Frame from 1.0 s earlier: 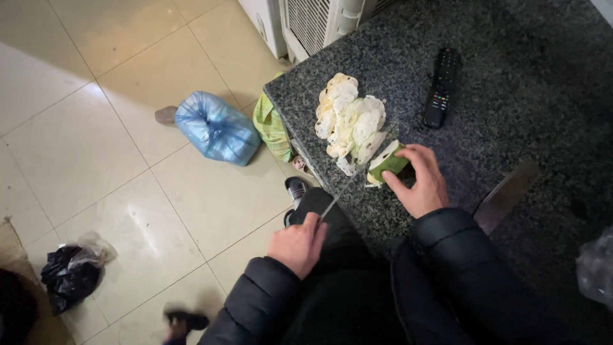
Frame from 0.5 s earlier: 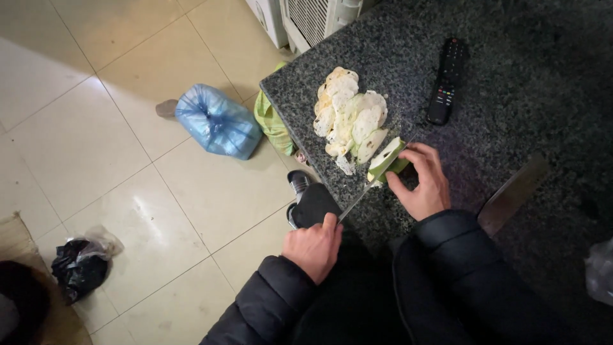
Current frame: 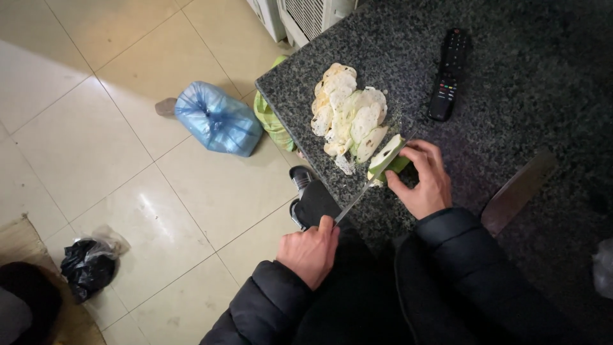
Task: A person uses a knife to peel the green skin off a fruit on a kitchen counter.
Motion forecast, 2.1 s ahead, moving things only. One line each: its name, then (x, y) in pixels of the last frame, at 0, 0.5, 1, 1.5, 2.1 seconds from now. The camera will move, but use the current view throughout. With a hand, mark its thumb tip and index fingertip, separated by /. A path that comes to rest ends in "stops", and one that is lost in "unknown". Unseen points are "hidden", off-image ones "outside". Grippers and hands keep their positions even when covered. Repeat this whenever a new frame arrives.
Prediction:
small kitchen knife: (351, 205) (349, 205) (350, 205) (353, 200) (358, 193)
left hand: (338, 232)/(325, 235) (335, 232)/(321, 236) (336, 234)/(323, 235) (339, 228)/(328, 231) (347, 216)/(338, 217)

